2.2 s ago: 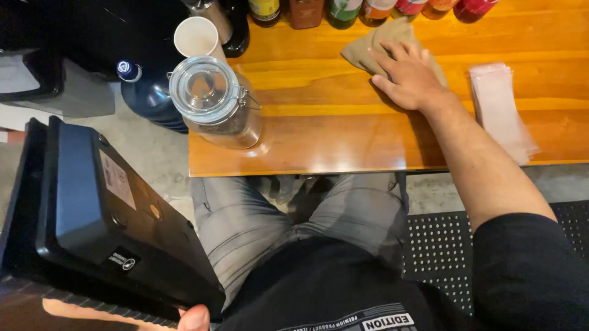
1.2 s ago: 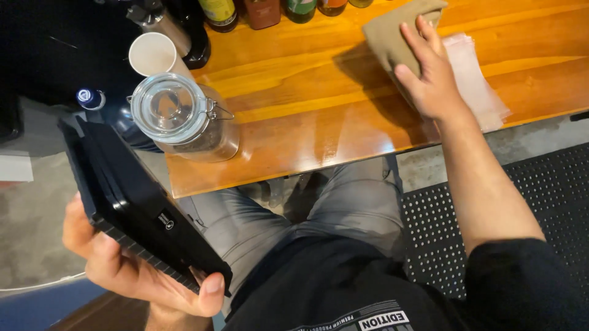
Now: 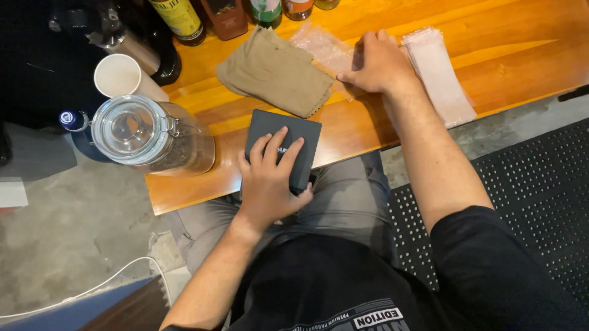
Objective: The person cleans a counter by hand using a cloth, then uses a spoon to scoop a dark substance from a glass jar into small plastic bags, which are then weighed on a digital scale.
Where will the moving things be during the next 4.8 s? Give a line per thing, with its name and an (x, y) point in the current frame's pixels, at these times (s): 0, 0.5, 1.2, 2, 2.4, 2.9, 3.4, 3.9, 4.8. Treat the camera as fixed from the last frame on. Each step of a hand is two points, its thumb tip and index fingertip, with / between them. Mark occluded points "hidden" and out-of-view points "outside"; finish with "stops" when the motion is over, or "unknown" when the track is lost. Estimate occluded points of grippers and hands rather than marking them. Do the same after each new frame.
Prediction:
tan cleaning cloth: (274, 74) (274, 74) (274, 74) (274, 74) (274, 74) (274, 74) (241, 80) (246, 75) (391, 46)
black digital scale: (281, 152) (268, 147) (263, 154) (258, 158) stops
stack of small clear plastic bags: (438, 77) (438, 77) (444, 78) (428, 77) (445, 93) (287, 146) (68, 313) (77, 288) (198, 229)
single clear plastic bag: (327, 55) (336, 47) (442, 71) hidden hidden hidden hidden hidden hidden
left hand: (306, 187)/(300, 143) (296, 169)/(286, 128) (302, 169)/(281, 128) (389, 153)/(379, 124) (433, 112)/(415, 115) (290, 142)/(297, 113) (30, 319)/outside (57, 288)/(38, 261) (150, 201)/(200, 219)
right hand: (340, 76)/(360, 49) (354, 70)/(359, 60) (442, 83)/(474, 77) (423, 102)/(453, 78) (436, 107)/(439, 100) (348, 87)/(338, 77) (232, 106)/(212, 84) (236, 99)/(216, 71) (384, 57)/(384, 23)

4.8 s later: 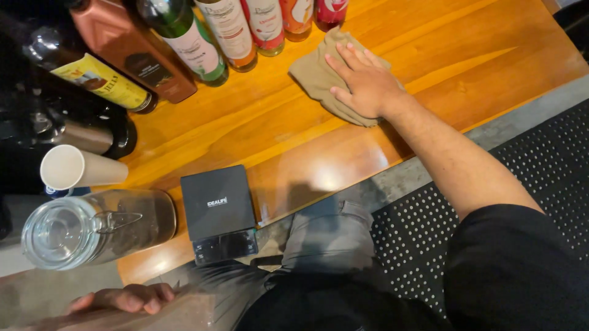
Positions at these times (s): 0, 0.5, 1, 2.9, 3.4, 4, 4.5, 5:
tan cleaning cloth: (339, 78) (477, 55) (520, 71) (454, 13) (426, 2) (575, 69) (326, 97) (337, 130)
stack of small clear plastic bags: (138, 317) (154, 304) outside hidden hidden (216, 276) outside (192, 310)
left hand: (90, 293)/(137, 307) (91, 280)/(143, 297) outside/(57, 303) unknown
right hand: (333, 91)/(327, 57) (470, 57)/(477, 31) (540, 62)/(532, 71) (470, 12)/(475, 5) (398, 10)/outside (580, 78)/(587, 69) (326, 128)/(333, 93) (322, 173)/(328, 129)

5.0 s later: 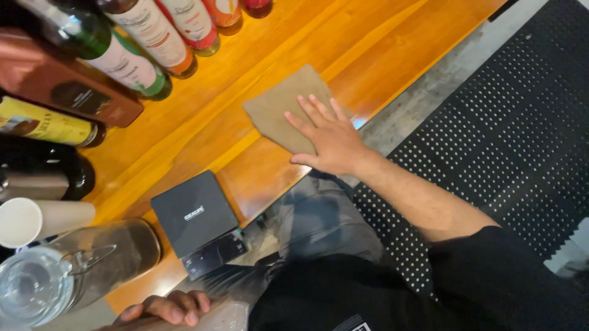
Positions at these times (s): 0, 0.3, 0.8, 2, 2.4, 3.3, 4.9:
tan cleaning cloth: (293, 112) (410, 22) (453, 5) outside (476, 24) (405, 41) outside
stack of small clear plastic bags: (198, 320) (233, 285) (192, 295) (189, 280) (188, 273) (184, 279) (148, 281)
left hand: (135, 304)/(176, 319) (152, 286)/(165, 281) (152, 274)/(193, 289) unknown
right hand: (290, 157)/(284, 113) (405, 54)/(407, 25) outside (393, 30)/outside outside (386, 77)/(384, 46) outside

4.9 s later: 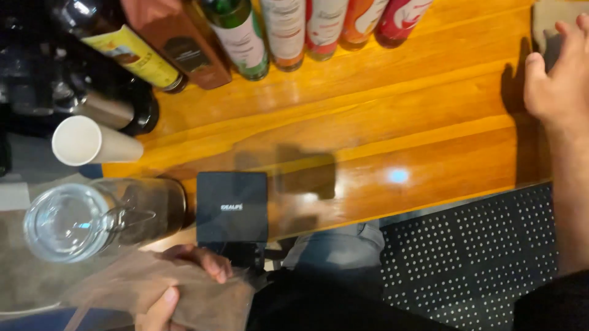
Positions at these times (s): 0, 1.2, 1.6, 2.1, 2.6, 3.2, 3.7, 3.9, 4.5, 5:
stack of small clear plastic bags: (166, 292) outside (167, 309) (168, 291) (197, 280) (190, 280) (186, 270) (195, 266) (201, 264) (217, 249)
left hand: (166, 301)/(188, 251) outside/(107, 314) (164, 308)/(182, 274) (150, 327)/(170, 256) (158, 317)/(206, 247) outside/(182, 254) (194, 313)/(172, 241) (209, 308)/(179, 234) (203, 312)/(193, 249) (119, 321)/(161, 225)
right hand: (533, 62)/(553, 31) (265, 240)/(273, 239) (219, 313)/(217, 279) (252, 314)/(222, 311) (259, 288)/(246, 274) (257, 290)/(250, 263) (263, 273)/(229, 276) (258, 276)/(231, 270) (260, 281)/(237, 267) (269, 281)/(262, 253)

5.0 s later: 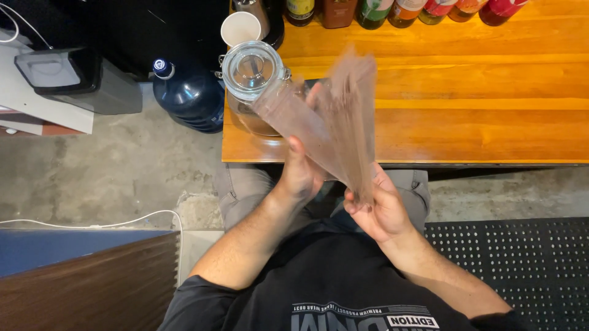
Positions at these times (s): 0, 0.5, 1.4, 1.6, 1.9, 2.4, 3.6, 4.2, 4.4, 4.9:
stack of small clear plastic bags: (342, 129) (317, 139) (339, 146) (342, 145) (347, 141) (358, 123) (351, 107) (385, 113) (392, 118) (420, 117)
left hand: (291, 135)/(313, 90) (324, 126)/(325, 99) (358, 108)/(344, 95) (367, 109)/(349, 91) (369, 104)/(354, 90) (359, 128)/(353, 104) (380, 119)/(372, 84) (392, 99)/(407, 85) (398, 101)/(417, 92) (431, 99)/(441, 91)
right hand: (362, 181)/(357, 160) (350, 180)/(342, 165) (345, 198)/(358, 171) (339, 198)/(357, 177) (336, 194)/(357, 171) (349, 178)/(369, 163) (381, 156)/(367, 148) (408, 165)/(419, 154) (409, 177)/(407, 164) (422, 171)/(421, 168)

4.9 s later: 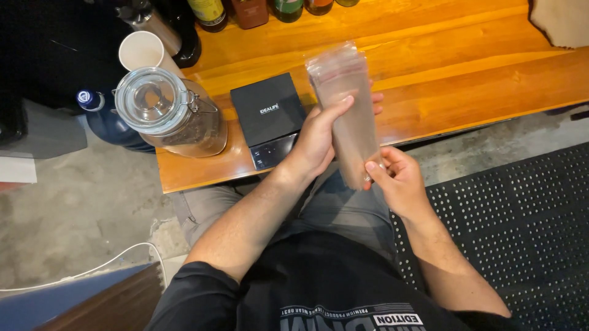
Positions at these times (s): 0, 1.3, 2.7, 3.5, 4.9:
black digital scale: (271, 120) (271, 120) (271, 120) (273, 122) (287, 115)
stack of small clear plastic bags: (347, 115) (409, 82) (403, 84) stops
left hand: (352, 95)/(364, 83) (409, 86)/(394, 68) (206, 171)/(180, 165) (263, 179)/(259, 154) (269, 144)/(259, 118)
right hand: (368, 163)/(366, 160) (422, 115)/(417, 115) (353, 133)/(359, 124) (304, 174)/(311, 145) (316, 137)/(318, 108)

